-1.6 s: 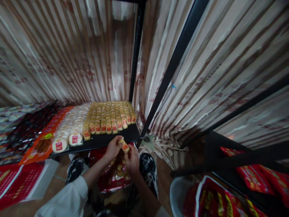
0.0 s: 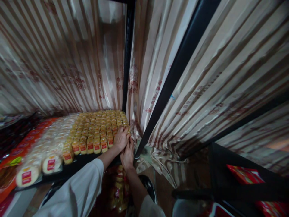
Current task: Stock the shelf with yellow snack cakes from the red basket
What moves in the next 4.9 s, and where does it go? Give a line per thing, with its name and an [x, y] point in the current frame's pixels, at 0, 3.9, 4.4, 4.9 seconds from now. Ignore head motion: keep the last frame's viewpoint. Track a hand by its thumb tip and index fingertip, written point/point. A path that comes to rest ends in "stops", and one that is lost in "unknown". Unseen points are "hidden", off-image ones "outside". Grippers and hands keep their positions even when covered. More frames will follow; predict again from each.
yellow wrapped snack cake: hidden [98, 183] [110, 153] [114, 135]
left hand: [129, 134]/[129, 128] [95, 187]/[95, 178] [108, 154]/[108, 146] [114, 133]/[114, 127]
right hand: [124, 147]/[127, 137] [103, 187]/[106, 182] [116, 168]/[117, 157] [120, 152]/[118, 142]

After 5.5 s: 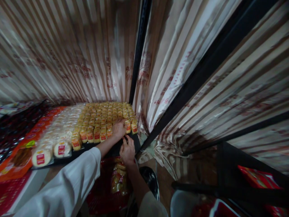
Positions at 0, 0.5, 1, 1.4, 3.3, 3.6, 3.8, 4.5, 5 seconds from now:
yellow wrapped snack cake: hidden hidden hidden hidden hidden hidden [107, 175] [111, 163] [120, 140]
left hand: [127, 125]/[126, 120] [128, 125]/[126, 120] [129, 132]/[131, 128] [124, 140]/[128, 135] [109, 179]/[110, 177] unknown
right hand: [125, 145]/[122, 136] [127, 142]/[126, 131] [125, 140]/[128, 131] [125, 141]/[126, 133] [111, 182]/[106, 182] [111, 179]/[109, 176] [114, 177]/[113, 172] [116, 169]/[115, 162] [126, 152]/[126, 142]

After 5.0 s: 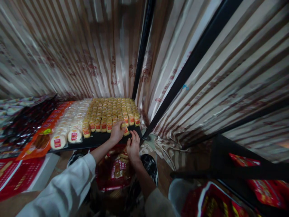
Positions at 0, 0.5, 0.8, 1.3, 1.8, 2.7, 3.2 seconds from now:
yellow wrapped snack cake: [125, 129] [131, 121] stops
left hand: [123, 127]/[125, 122] [130, 121]/[132, 117] [132, 120]/[134, 116] [130, 124]/[130, 117] [131, 124]/[133, 121] [130, 127]/[134, 122] [130, 127]/[134, 121]
right hand: [130, 140]/[130, 131] [135, 131]/[137, 122] stops

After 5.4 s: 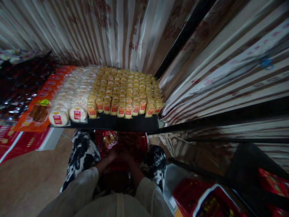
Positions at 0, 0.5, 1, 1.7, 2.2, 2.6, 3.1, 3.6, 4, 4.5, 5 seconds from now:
yellow wrapped snack cake: hidden hidden [123, 147] [135, 135] [141, 123] [145, 111] [146, 110] [147, 109] stops
left hand: [122, 148]/[122, 147] [115, 147]/[118, 145] [119, 146]/[123, 141] [130, 135]/[133, 128] [136, 120]/[138, 113] [140, 112]/[143, 105] [143, 109]/[145, 101] [145, 120]/[149, 116] [143, 118]/[147, 113] [145, 123]/[151, 118] [145, 122]/[152, 117]
right hand: [118, 150]/[116, 149] [120, 151]/[116, 150] [121, 154]/[119, 148] [134, 140]/[135, 134] [144, 132]/[143, 124] [146, 127]/[145, 118] [144, 124]/[144, 114] [144, 124]/[143, 115] [154, 123]/[154, 114] [155, 117]/[160, 108] [156, 115]/[160, 106]

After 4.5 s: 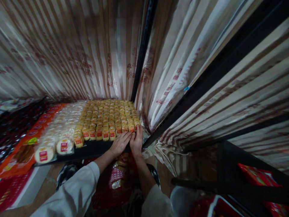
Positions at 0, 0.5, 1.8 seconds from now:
left hand: [128, 141]/[133, 136] [128, 141]/[133, 135] [135, 144]/[138, 134]

